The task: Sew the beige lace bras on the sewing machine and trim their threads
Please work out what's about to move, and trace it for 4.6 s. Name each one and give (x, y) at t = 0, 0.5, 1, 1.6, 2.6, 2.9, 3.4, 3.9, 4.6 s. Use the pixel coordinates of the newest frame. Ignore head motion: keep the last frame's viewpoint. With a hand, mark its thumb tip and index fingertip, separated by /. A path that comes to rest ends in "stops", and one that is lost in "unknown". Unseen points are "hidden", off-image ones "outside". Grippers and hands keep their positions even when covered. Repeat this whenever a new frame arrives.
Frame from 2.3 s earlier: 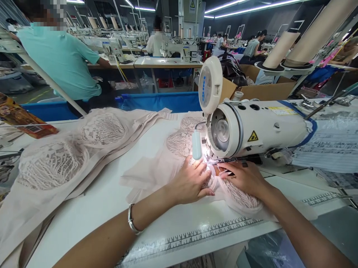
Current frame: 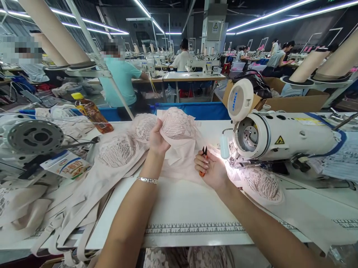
beige lace bra: (178, 132) (176, 132) (184, 179) outside outside outside outside outside outside
orange and black thread snips: (204, 160) (202, 152) (232, 182) outside outside outside outside outside outside
right hand: (203, 149)/(204, 154) (204, 140)/(205, 147) (217, 178)/(210, 192) outside outside outside unknown

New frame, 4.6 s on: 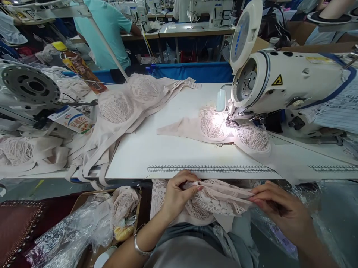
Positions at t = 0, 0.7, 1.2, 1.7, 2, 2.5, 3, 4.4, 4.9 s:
beige lace bra: (218, 198) (218, 197) (220, 195) (231, 213) (238, 215) (240, 213) (240, 208) (237, 210) (237, 213)
orange and black thread snips: (270, 203) (271, 200) (267, 194) (264, 211) (264, 206) (265, 203) (275, 200) (274, 197) (275, 240)
left hand: (204, 185)/(200, 184) (201, 181)/(200, 184) (202, 182)/(202, 183) (239, 233)/(236, 202) (245, 210)/(237, 214) (240, 205)/(234, 208) (238, 199)/(227, 207) (250, 193)/(245, 201) (242, 183)/(241, 180)
right hand: (254, 202)/(250, 202) (253, 191)/(259, 201) (251, 185)/(248, 185) (248, 208)/(256, 217) (241, 203)/(245, 200) (246, 204)/(246, 200) (255, 193)/(262, 204) (262, 187)/(254, 190) (263, 244)/(276, 250)

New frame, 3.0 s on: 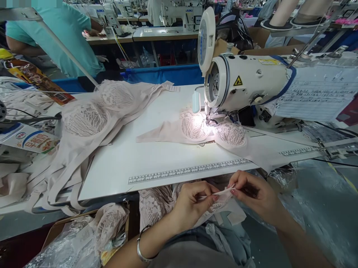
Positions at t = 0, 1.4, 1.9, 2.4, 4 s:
beige lace bra: (221, 205) (219, 207) (219, 210) (218, 210) (205, 188)
orange and black thread snips: (249, 191) (248, 188) (254, 228) hidden hidden
left hand: (218, 196)/(209, 207) (228, 188)/(226, 196) (219, 180)/(221, 176) (165, 230)/(154, 227) (204, 140)/(204, 142)
right hand: (233, 187)/(240, 196) (237, 181)/(233, 184) (243, 235)/(257, 236) unknown

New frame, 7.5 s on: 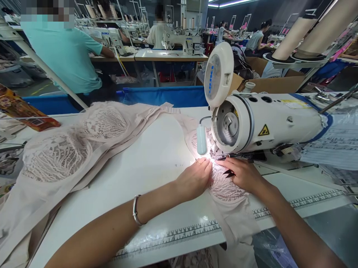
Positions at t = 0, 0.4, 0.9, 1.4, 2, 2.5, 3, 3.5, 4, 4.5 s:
beige lace bra: (215, 171) (214, 171) (208, 175) (208, 178) (202, 175) (200, 173) (198, 168) (194, 161) (191, 160) (186, 157)
left hand: (211, 176)/(212, 169) (204, 168)/(210, 166) (204, 163)/(208, 167) (213, 174)/(213, 176) (208, 167)/(207, 172) (206, 167)/(211, 170) (207, 168)/(209, 170) (208, 169)/(209, 169) (208, 173)/(211, 174) (202, 165)/(211, 167)
right hand: (235, 171)/(216, 162) (233, 170)/(216, 162) (228, 170)/(215, 163) (235, 170)/(221, 172) (234, 170)/(215, 168) (232, 169)/(214, 167) (234, 170)/(217, 168) (232, 169)/(219, 170) (226, 170)/(219, 173) (234, 170)/(221, 173)

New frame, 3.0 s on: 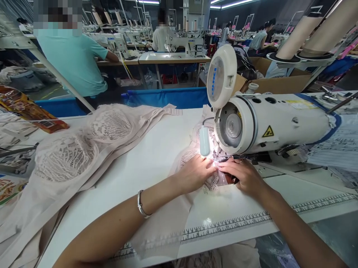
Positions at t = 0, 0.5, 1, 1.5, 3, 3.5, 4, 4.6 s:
beige lace bra: (201, 170) (197, 163) (194, 161) (189, 158) (184, 146) (184, 144) (185, 145) (201, 213)
orange and black thread snips: (232, 179) (235, 180) (236, 182) (235, 179) hidden hidden hidden (213, 201)
left hand: (210, 170)/(212, 171) (211, 171)/(212, 170) (211, 175)/(215, 176) (205, 166)/(214, 168) (198, 154)/(210, 153) (200, 154)/(212, 150) (188, 144)/(189, 138) (182, 206)/(191, 185)
right hand: (238, 172)/(220, 170) (236, 171)/(222, 172) (229, 172)/(222, 175) (237, 172)/(224, 174) (235, 151)/(222, 153) unknown

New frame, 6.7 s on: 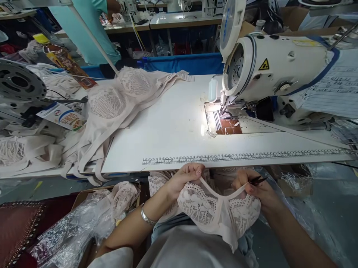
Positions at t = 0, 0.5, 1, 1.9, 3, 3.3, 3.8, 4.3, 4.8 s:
beige lace bra: (221, 208) (223, 207) (223, 207) (236, 193) (222, 188) (223, 186) (222, 185) (234, 200) (235, 192)
orange and black thread snips: (256, 181) (259, 179) (260, 180) (261, 197) (276, 194) (273, 187) (282, 182) (257, 191) (268, 187)
left hand: (203, 172)/(191, 177) (203, 173)/(192, 177) (202, 172)/(192, 177) (240, 203)/(239, 190) (207, 175)/(206, 173) (203, 169)/(204, 171) (206, 172)/(203, 172) (241, 192)/(232, 198) (238, 186)/(229, 191)
right hand: (246, 184)/(248, 192) (254, 180)/(252, 192) (253, 181)/(253, 191) (238, 191)/(242, 204) (255, 191)/(255, 195) (254, 178)/(258, 184) (262, 178)/(263, 182) (234, 186)/(237, 187) (249, 185)/(249, 189)

